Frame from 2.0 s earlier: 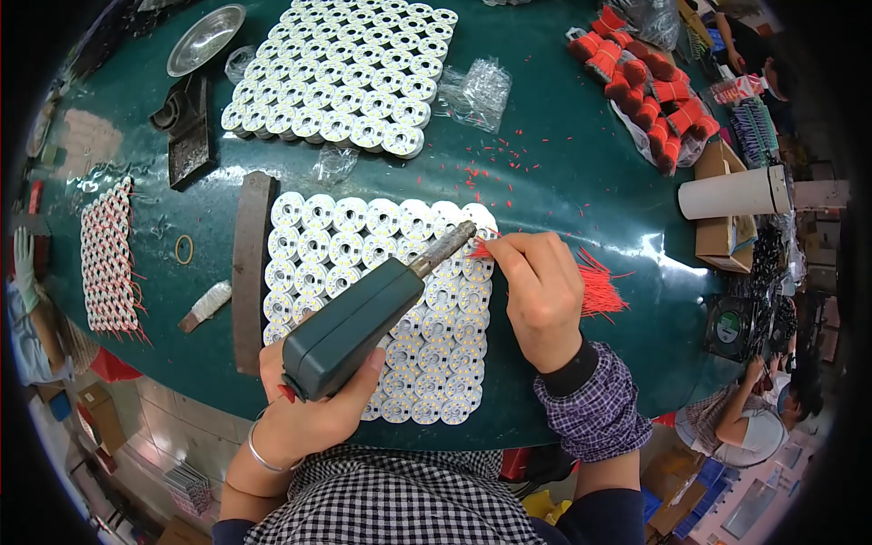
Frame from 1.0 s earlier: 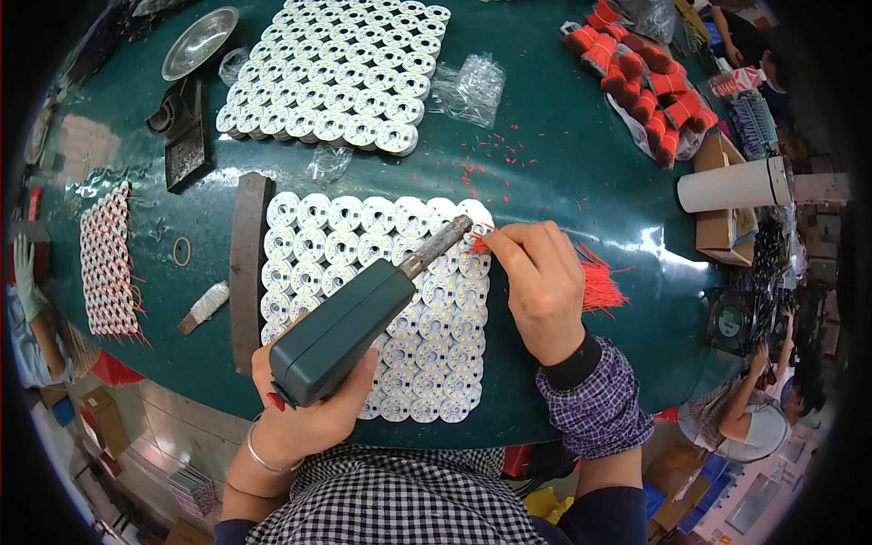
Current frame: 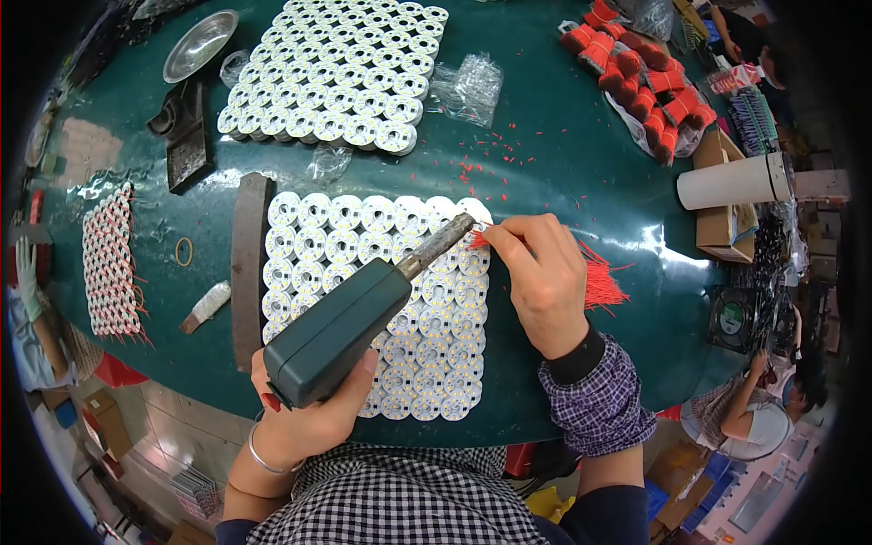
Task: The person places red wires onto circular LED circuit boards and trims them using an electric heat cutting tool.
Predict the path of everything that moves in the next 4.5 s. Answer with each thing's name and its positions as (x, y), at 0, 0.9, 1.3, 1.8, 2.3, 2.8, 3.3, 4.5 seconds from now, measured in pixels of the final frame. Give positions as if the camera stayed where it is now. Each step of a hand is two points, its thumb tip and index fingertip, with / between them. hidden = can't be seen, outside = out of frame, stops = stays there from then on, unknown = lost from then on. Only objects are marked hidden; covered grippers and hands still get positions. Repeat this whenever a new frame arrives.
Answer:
dark green electric heat gun tool: (350, 322) (363, 337) (370, 338) (347, 348) (350, 350) (357, 350) stops
small bunch of red wires: (480, 240) (488, 265) (489, 267) (489, 268) (474, 272) (473, 273) (473, 276) hidden
left hand: (370, 362)/(370, 352) (383, 379)/(380, 364) (388, 378)/(383, 357) (376, 389)/(367, 361) (373, 391)/(367, 373) (373, 390)/(371, 379) (375, 390)/(367, 376) (377, 388)/(369, 369)
right hand: (503, 255)/(497, 232) (511, 281)/(507, 259) (512, 281)/(507, 260) (512, 282)/(507, 261) (496, 292)/(493, 268) stops

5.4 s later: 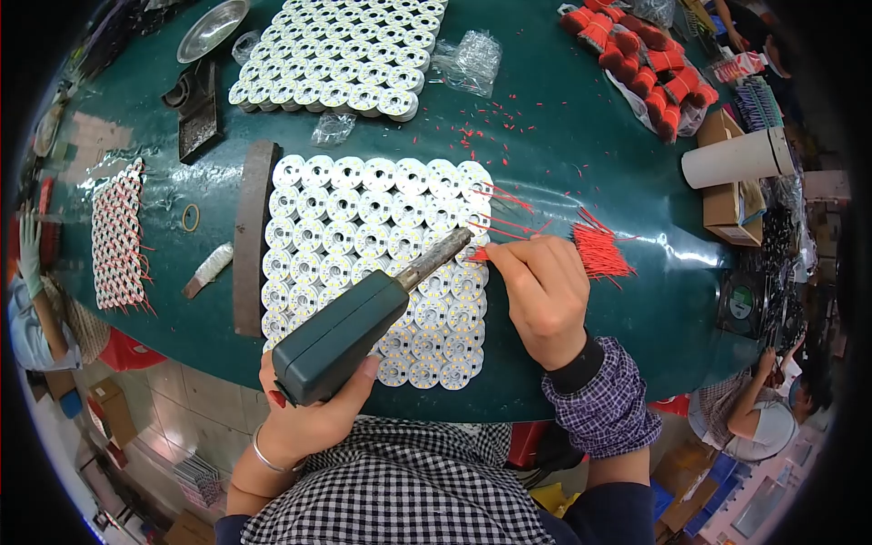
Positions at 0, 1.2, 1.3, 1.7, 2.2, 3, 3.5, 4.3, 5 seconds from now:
dark green electric heat gun tool: (353, 327) (342, 335) (337, 340) (347, 345) (353, 346) (331, 352) (357, 367) (338, 372) (331, 357)
small bunch of red wires: (480, 255) (479, 259) (473, 267) (466, 266) (466, 265) (475, 290) (475, 290) (474, 291) (474, 300)
left hand: (373, 366)/(367, 344) (366, 380)/(353, 342) (365, 380)/(352, 349) (366, 384)/(364, 369) (372, 382)/(367, 363) (359, 393)/(343, 354) (375, 402)/(373, 384) (366, 409)/(365, 398) (363, 398)/(352, 375)
right hand: (505, 274)/(500, 248) (503, 276)/(499, 251) (499, 282)/(495, 256) (493, 286)/(487, 261) (493, 285)/(486, 259) (501, 302)/(493, 282) (502, 305)/(491, 284) (500, 304)/(493, 283) (503, 314)/(492, 292)

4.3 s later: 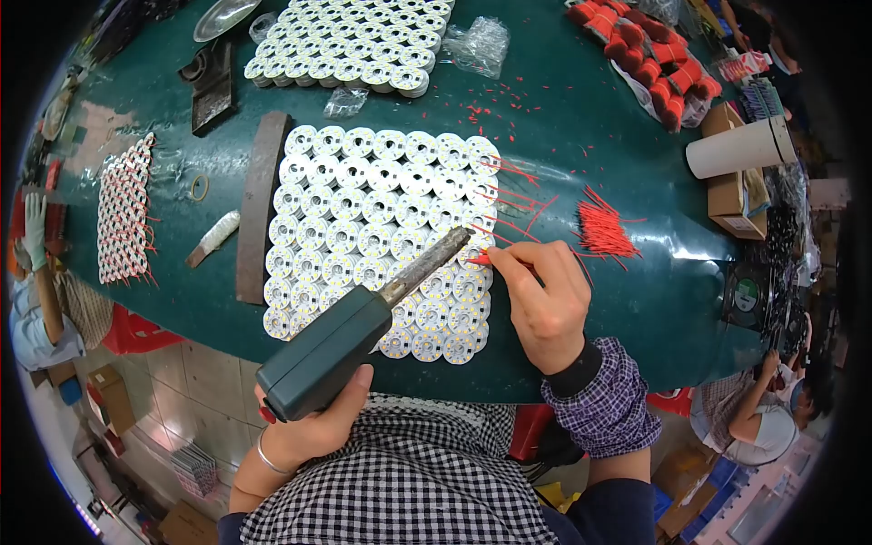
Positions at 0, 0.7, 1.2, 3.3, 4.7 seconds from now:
dark green electric heat gun tool: (339, 341) (333, 324) (302, 287) (356, 356) (345, 360)
small bunch of red wires: (481, 260) (481, 269) (522, 276) hidden (466, 284)
left hand: (366, 381)/(366, 368) (364, 367)/(353, 344) (347, 331)/(324, 286) (367, 387)/(364, 365) (361, 390)/(357, 367)
right hand: (506, 276)/(500, 251) (509, 286)/(499, 261) (542, 285)/(538, 270) unknown

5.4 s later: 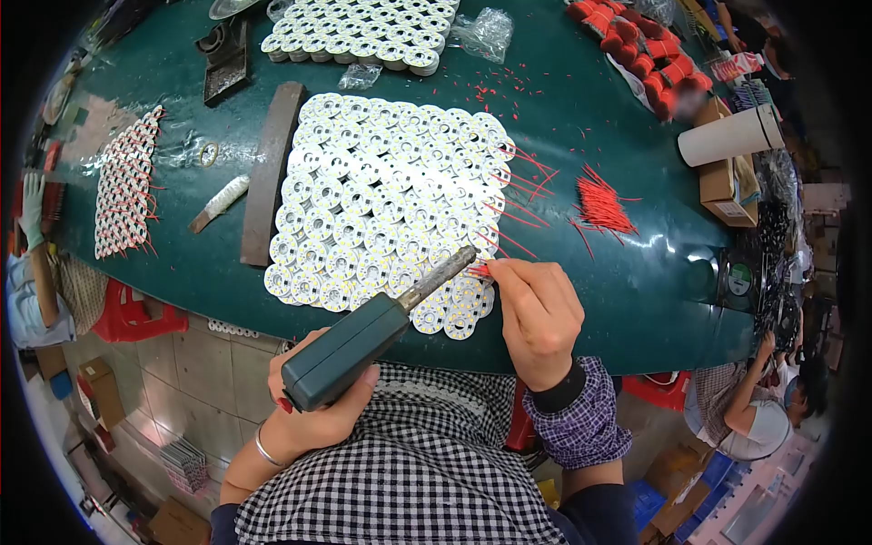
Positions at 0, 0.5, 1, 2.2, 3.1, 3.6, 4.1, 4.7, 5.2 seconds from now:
dark green electric heat gun tool: (356, 341) (366, 340) (352, 347) (351, 347) (345, 346) (355, 341) (301, 338) (345, 365) (361, 369)
small bunch of red wires: (481, 270) (485, 268) (482, 269) (468, 276) (469, 274) (469, 274) (480, 278) (479, 301) (477, 300)
left hand: (370, 374)/(369, 349) (377, 370)/(376, 348) (367, 376)/(365, 356) (360, 378)/(359, 354) (355, 375)/(353, 359) (361, 369)/(358, 353) (337, 393)/(314, 332) (364, 396)/(356, 373) (372, 394)/(366, 380)
right hand: (503, 284)/(500, 264) (506, 285)/(503, 263) (505, 286)/(503, 264) (492, 287)/(488, 269) (495, 284)/(486, 264) (494, 284)/(487, 265) (499, 293)/(494, 276) (498, 309)/(492, 297) (497, 308)/(491, 296)

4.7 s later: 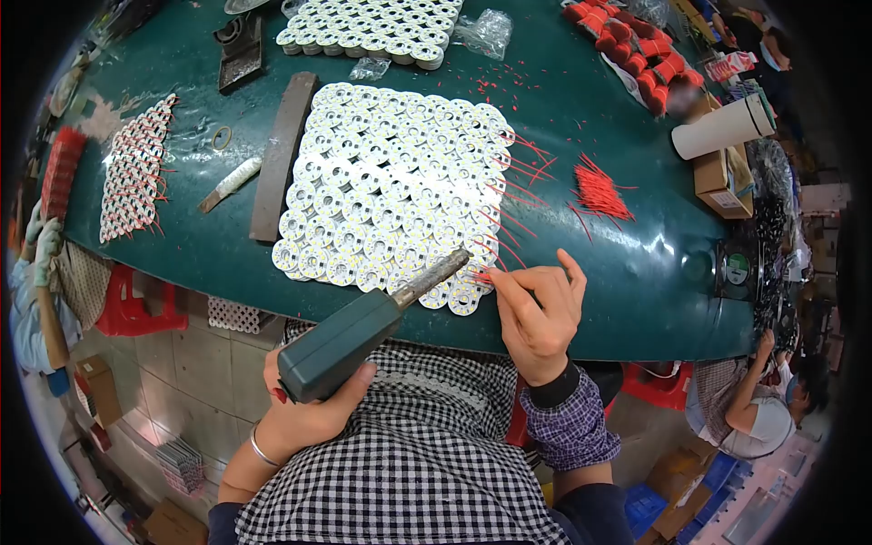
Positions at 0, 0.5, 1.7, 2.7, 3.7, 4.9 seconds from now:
dark green electric heat gun tool: (350, 338) (366, 341) (370, 346) (348, 355) (351, 346) (338, 354)
small bunch of red wires: (482, 277) (481, 276) (479, 276) (468, 283) hidden (464, 280)
left hand: (368, 370)/(361, 346) (376, 368)/(371, 352) (373, 368)/(373, 351) (359, 382)/(356, 360) (361, 376)/(357, 362) (352, 383)/(347, 366)

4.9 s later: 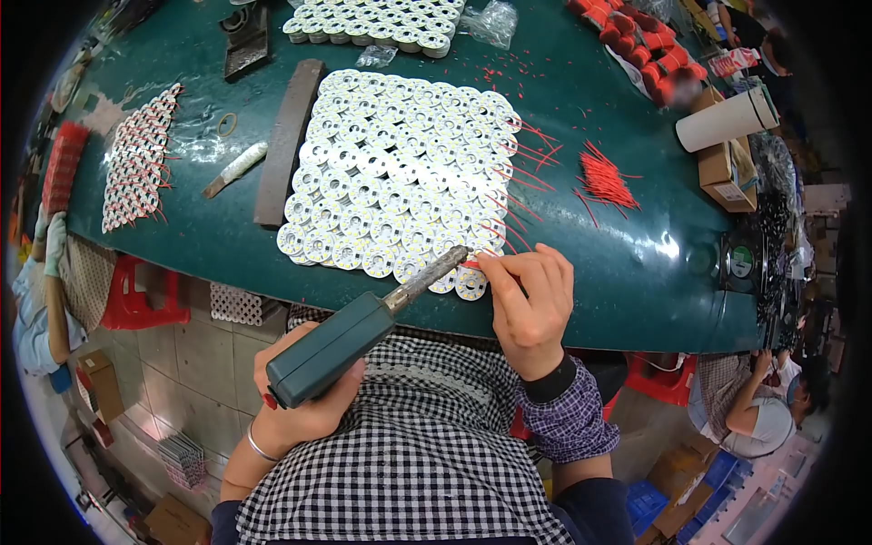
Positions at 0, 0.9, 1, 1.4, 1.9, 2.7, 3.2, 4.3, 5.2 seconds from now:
dark green electric heat gun tool: (343, 339) (354, 352) (355, 352) (361, 355) (363, 354) (358, 355) (356, 358) (351, 363) (311, 365)
small bunch of red wires: (471, 264) (486, 287) (484, 288) (478, 287) (477, 288) (475, 289) (476, 289) (466, 296) (449, 286)
left hand: (357, 369)/(352, 351) (362, 383)/(359, 359) (362, 384)/(360, 359) (367, 382)/(365, 360) (370, 378)/(368, 360) (366, 380)/(364, 360) (369, 382)/(365, 366) (358, 387)/(352, 371) (329, 390)/(320, 366)
right hand: (493, 278)/(486, 256) (499, 301)/(494, 285) (497, 300)/(492, 285) (497, 298)/(490, 287) (495, 297)/(488, 283) (496, 298)/(489, 285) (495, 296)/(491, 284) (488, 303)/(477, 290) (475, 303)/(468, 286)

